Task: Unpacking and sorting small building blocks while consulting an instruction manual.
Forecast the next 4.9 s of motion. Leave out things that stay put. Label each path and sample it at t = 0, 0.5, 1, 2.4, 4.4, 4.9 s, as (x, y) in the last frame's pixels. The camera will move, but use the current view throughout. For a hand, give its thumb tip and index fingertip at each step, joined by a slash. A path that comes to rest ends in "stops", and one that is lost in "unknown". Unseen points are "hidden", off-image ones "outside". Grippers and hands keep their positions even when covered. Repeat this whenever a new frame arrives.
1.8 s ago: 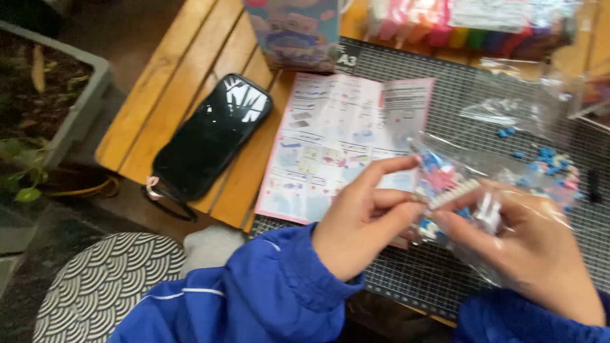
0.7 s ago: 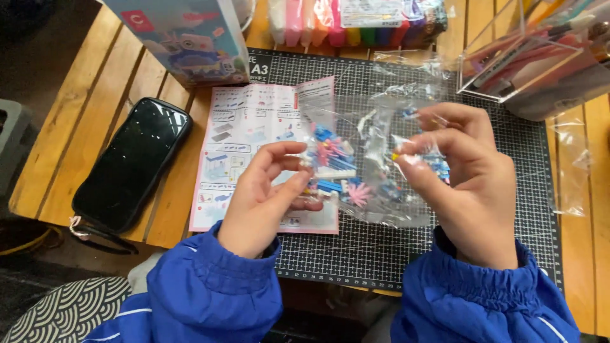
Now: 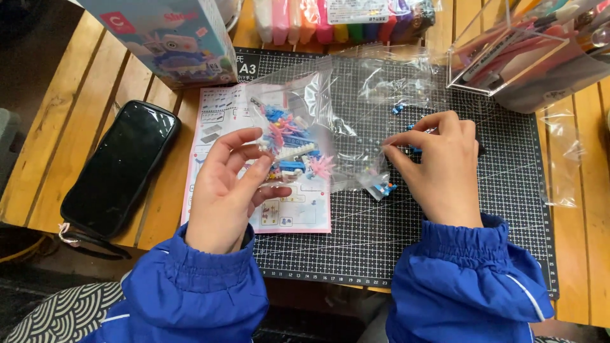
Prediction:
clear plastic bag of blocks: (310, 138) (313, 137) (331, 136) (390, 160) hidden hidden
pink-bordered instruction sheet: (259, 160) (259, 160) (259, 160) (272, 150) (300, 127) (310, 135)
left hand: (267, 160)/(260, 134) (267, 159)/(260, 132) (283, 161)/(276, 138) (208, 156)/(191, 152) (181, 208)/(184, 163) (195, 249)/(213, 191)
right hand: (387, 149)/(389, 144) (397, 145)/(399, 140) (422, 139)/(419, 130) (426, 131)/(409, 132) unknown

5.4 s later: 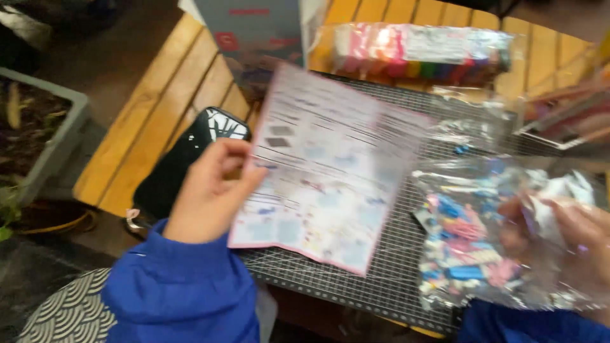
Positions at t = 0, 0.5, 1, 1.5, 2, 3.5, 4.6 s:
clear plastic bag of blocks: (486, 238) (485, 232) (464, 231) (462, 230) (454, 219) (387, 171) (418, 193)
pink-bordered instruction sheet: (324, 171) (302, 172) (302, 179) stops
left hand: (265, 174)/(254, 157) (247, 165)/(222, 135) (414, 266)/(395, 206) (410, 256)/(397, 202) (410, 257)/(389, 202) (357, 213)/(352, 182) (385, 229)/(375, 197)
right hand: (555, 207)/(506, 210) (546, 207)/(518, 204) (520, 214)/(494, 204) (476, 279)/(460, 264) (457, 248)/(461, 247) (517, 224)/(517, 222) (504, 221)/(501, 213)

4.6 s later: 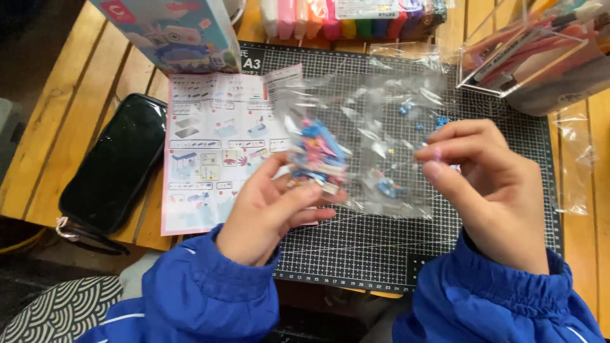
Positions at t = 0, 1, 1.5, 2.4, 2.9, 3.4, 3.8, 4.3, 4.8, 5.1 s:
clear plastic bag of blocks: (348, 148) (385, 182) (384, 182) (386, 182) (385, 182) (384, 181) (383, 181) (384, 179) (383, 182) (384, 184)
left hand: (317, 188)/(310, 159) (321, 192)/(341, 170) (326, 197)/(340, 168) (331, 207)/(339, 166) (332, 206)/(338, 166) (331, 205)/(340, 167) (329, 202)/(339, 165) (327, 201)/(337, 163) (325, 201)/(342, 165) (322, 201)/(339, 162)
right hand: (426, 162)/(424, 155) (405, 173)/(376, 178) (401, 176)/(387, 205) (397, 175)/(364, 161) (399, 160)/(356, 166) (400, 178)/(364, 167) (405, 178)/(392, 198) (396, 174)/(372, 168) (399, 172)/(368, 197) (401, 175)/(367, 174)

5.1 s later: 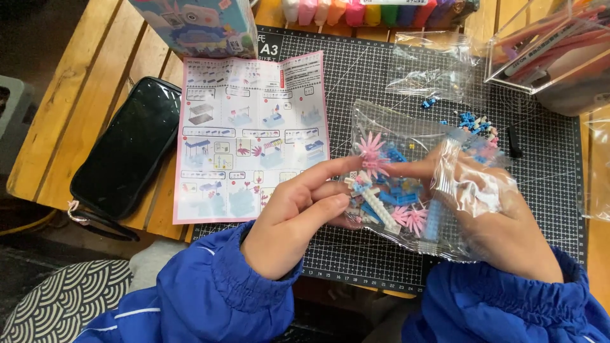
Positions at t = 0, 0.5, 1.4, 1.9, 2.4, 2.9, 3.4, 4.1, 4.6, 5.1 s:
clear plastic bag of blocks: (412, 181) (411, 184) (405, 192) (397, 187) (400, 188) (398, 184) (387, 175) (349, 144) (327, 135) (371, 135)
tiny light blue block: hidden hidden hidden hidden hidden hidden hidden (497, 138) (410, 156) hidden
left hand: (345, 196)/(364, 155) (341, 192)/(361, 151) (362, 211)/(351, 156) (354, 200)/(347, 156) (352, 196)/(343, 149) (356, 194)/(341, 158) (339, 184)/(334, 152) (307, 164)/(308, 145) (287, 158)/(295, 131) (330, 172)/(320, 141)
right hand: (432, 173)/(391, 170) (447, 189)/(410, 209) (430, 184)/(393, 208) (384, 208)/(376, 203) (381, 212)/(372, 208) (375, 212)/(374, 206) (374, 190)/(372, 187) (493, 136)/(490, 133) (415, 156)/(416, 158) (374, 207)/(380, 128)

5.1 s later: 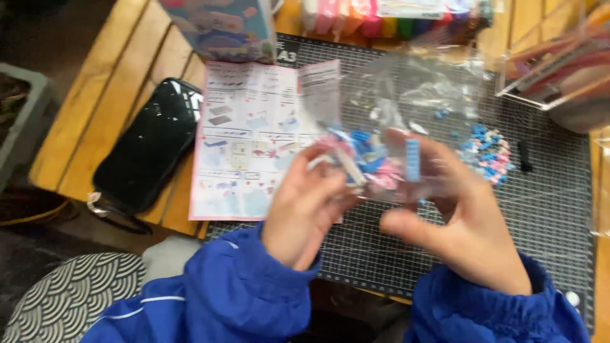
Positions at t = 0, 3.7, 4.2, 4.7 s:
pink-bordered instruction sheet: (267, 143) (293, 101) (293, 101) (271, 128)
left hand: (344, 177)/(335, 146) (195, 148)/(217, 92) (197, 153)/(216, 95) (213, 144)/(210, 95)

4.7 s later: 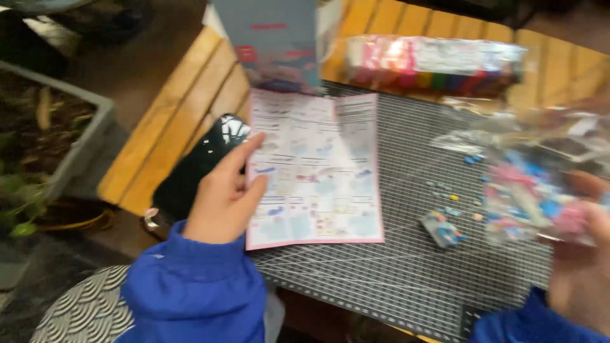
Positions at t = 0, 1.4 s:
pink-bordered instruction sheet: (315, 170) (382, 184)
left hand: (262, 181)/(263, 138) (476, 228)/(480, 208)

